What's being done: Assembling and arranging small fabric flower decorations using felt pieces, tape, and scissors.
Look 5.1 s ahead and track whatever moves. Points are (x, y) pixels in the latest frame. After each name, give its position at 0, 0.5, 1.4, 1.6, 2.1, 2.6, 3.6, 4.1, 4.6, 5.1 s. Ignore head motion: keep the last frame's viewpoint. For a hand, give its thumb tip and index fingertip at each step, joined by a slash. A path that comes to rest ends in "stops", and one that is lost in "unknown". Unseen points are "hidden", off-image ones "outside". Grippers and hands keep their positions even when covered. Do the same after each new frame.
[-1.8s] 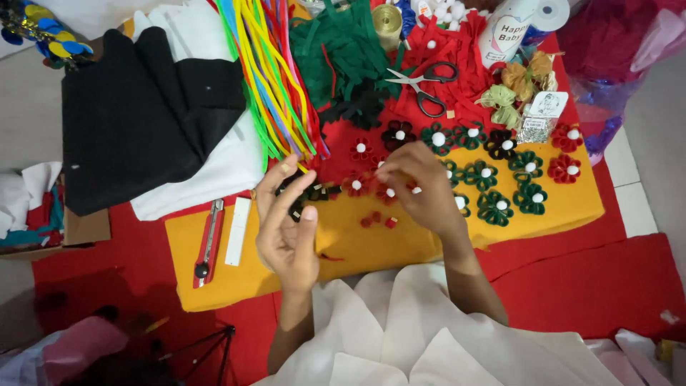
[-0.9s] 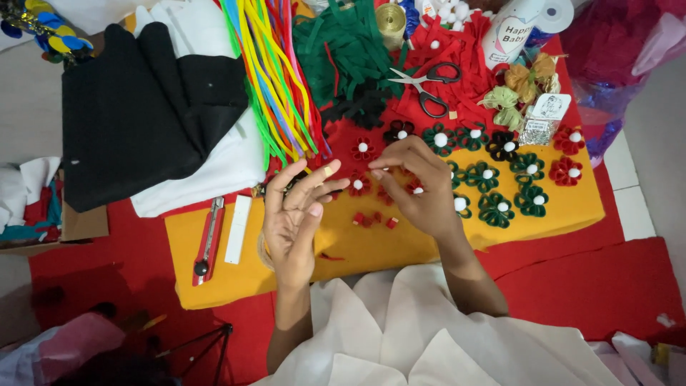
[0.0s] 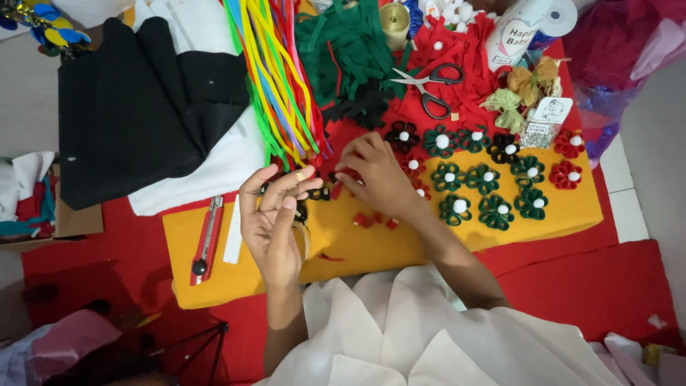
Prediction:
red felt strip for a petal: hidden hidden (371, 167) (378, 168) (385, 182) (384, 198) (380, 202) (390, 213) (368, 207) (376, 208)
small piece of tan tape: (300, 176) (288, 179) (341, 136) (330, 142) (327, 150) (341, 151) (346, 152) (367, 152) (396, 198) hidden
left hand: (292, 197)/(273, 168) (279, 199)/(266, 177) (381, 172)/(374, 156) (370, 172)/(365, 170) (365, 182)/(366, 175) (380, 192)/(382, 186) (393, 205)/(383, 198) (397, 215)/(392, 210) (376, 206)/(375, 201) (380, 208)/(382, 205)
right hand: (339, 176)/(341, 172) (434, 95)/(417, 92) (388, 164)/(387, 157) (393, 172)/(394, 148) (400, 177)/(396, 177) (387, 193)/(388, 186) (388, 194)/(387, 189) (379, 157)/(373, 152) (402, 190)/(404, 192) (388, 203)/(390, 203)

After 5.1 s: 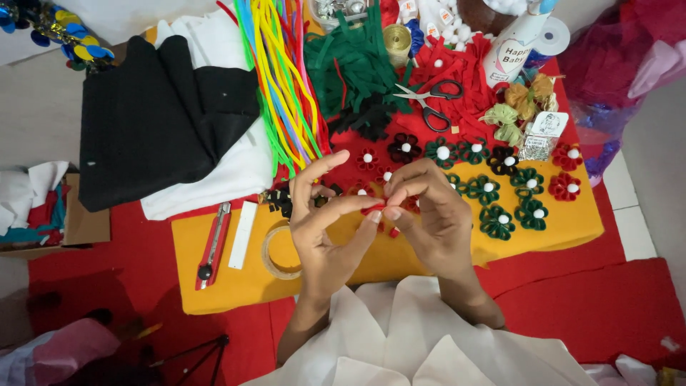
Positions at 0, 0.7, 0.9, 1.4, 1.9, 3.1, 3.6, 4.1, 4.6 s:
red felt strip for a petal: (375, 209) (379, 206) (384, 208) (386, 210) (399, 206) (369, 219) stops
left hand: (379, 208)/(380, 205) (379, 206)/(385, 202) (375, 205)/(385, 205) (379, 209)/(382, 207) (393, 232)/(401, 193) (313, 211)/(313, 187) (299, 217)/(290, 194) (299, 217)/(289, 192) (308, 214)/(310, 197)
right hand: (386, 205)/(389, 204) (390, 197)/(396, 197) (391, 201)/(392, 199) (394, 208)/(393, 206) (412, 211)/(414, 207) (382, 217)/(385, 216) (463, 110)/(453, 106) (464, 97)/(453, 102) (485, 66)/(481, 64)

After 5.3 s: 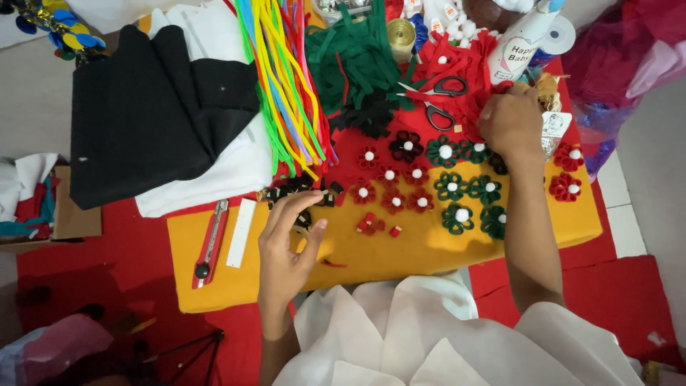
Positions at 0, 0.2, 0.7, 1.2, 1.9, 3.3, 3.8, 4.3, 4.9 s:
red felt strip for a petal: hidden hidden hidden hidden (511, 34) (492, 60) (489, 87) (439, 124) (380, 170)
left hand: (320, 217)/(322, 197) (321, 218)/(323, 196) (320, 223)/(319, 201) (322, 225)/(322, 205) (325, 225)/(326, 205) (328, 222)/(329, 203) (323, 224)/(324, 204) (366, 186)/(366, 163) (362, 167)/(364, 165)
right hand: (491, 114)/(488, 113) (497, 102)/(490, 100) (479, 81)/(482, 82) (477, 78)/(483, 75) (518, 37)/(524, 23) (499, 69)/(489, 71) (481, 84)/(485, 82) (447, 135)/(440, 127) (387, 179)/(392, 160)

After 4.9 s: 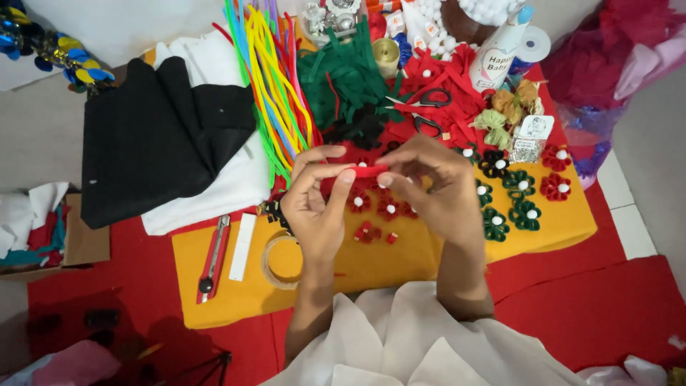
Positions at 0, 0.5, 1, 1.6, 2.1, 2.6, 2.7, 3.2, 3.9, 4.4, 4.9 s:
red felt strip for a petal: (368, 172) (365, 179) (364, 199) (355, 188) (319, 184) (299, 194) (304, 203) (323, 214) (338, 198) (355, 202) (354, 207)
small piece of tan tape: hidden hidden hidden hidden hidden (312, 172) (323, 169) (339, 170) (369, 201) hidden hidden
left hand: (351, 170)/(353, 167) (347, 177)/(346, 180) (359, 188)/(363, 184) (342, 185)/(352, 178) (325, 185)/(326, 185) (298, 197)/(308, 198) (304, 206)/(315, 207) (327, 219)/(332, 220) (347, 198)/(341, 193) (362, 202)/(354, 195) (358, 203)/(356, 200)
right hand: (375, 180)/(379, 162) (381, 173)/(384, 175) (371, 190)/(371, 187) (365, 185)/(367, 182) (361, 178)/(357, 173) (371, 164)/(368, 154) (374, 167)/(372, 156) (342, 169)/(346, 159) (373, 195)/(375, 195) (368, 194)/(372, 196) (367, 196)/(378, 187)

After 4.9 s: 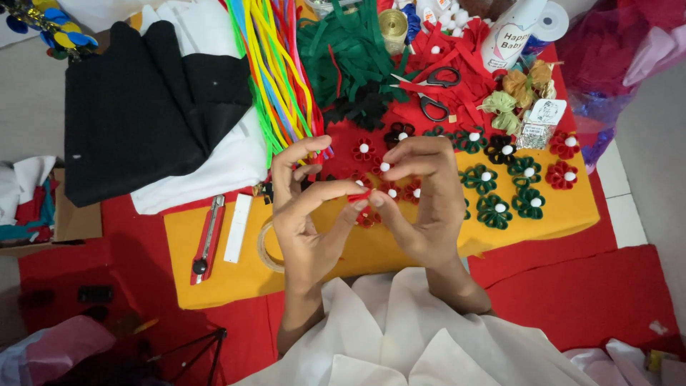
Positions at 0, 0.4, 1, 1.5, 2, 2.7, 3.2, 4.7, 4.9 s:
red felt strip for a petal: (359, 196) (367, 204) (368, 212) (384, 181) (371, 197) (372, 204) (377, 196) hidden hidden
left hand: (363, 191)/(361, 189) (366, 192)/(372, 193) (369, 201)/(373, 200) (377, 214)/(371, 171) (367, 200)/(364, 190) (364, 205)/(363, 195) (363, 216)/(367, 186) (343, 222)/(343, 214) (341, 223)/(339, 213)
right hand: (374, 185)/(386, 175) (388, 192)/(383, 188) (387, 205)/(385, 203) (406, 178)/(400, 175) (387, 195)/(386, 190) (383, 206)/(381, 198) (387, 197)/(388, 195) (360, 223)/(363, 215) (359, 219)/(360, 212)

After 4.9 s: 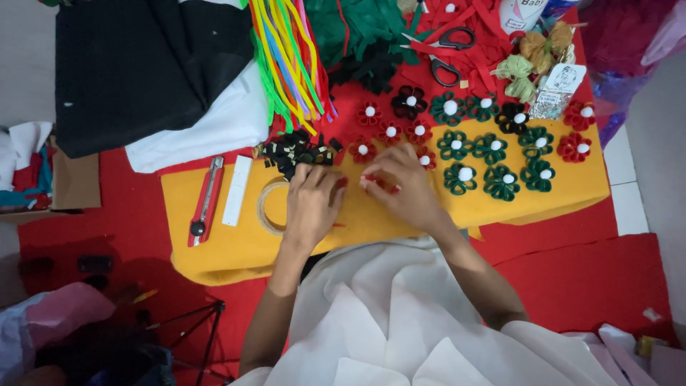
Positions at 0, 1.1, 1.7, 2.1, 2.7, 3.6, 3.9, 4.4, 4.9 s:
right hand: (361, 183)/(363, 175) (365, 182)/(366, 180) (357, 181)/(361, 181) (356, 181)/(358, 176) (357, 185)/(359, 181) (372, 188)/(375, 189) (358, 184)/(366, 190) (356, 183)/(361, 180) (358, 184)/(365, 184)

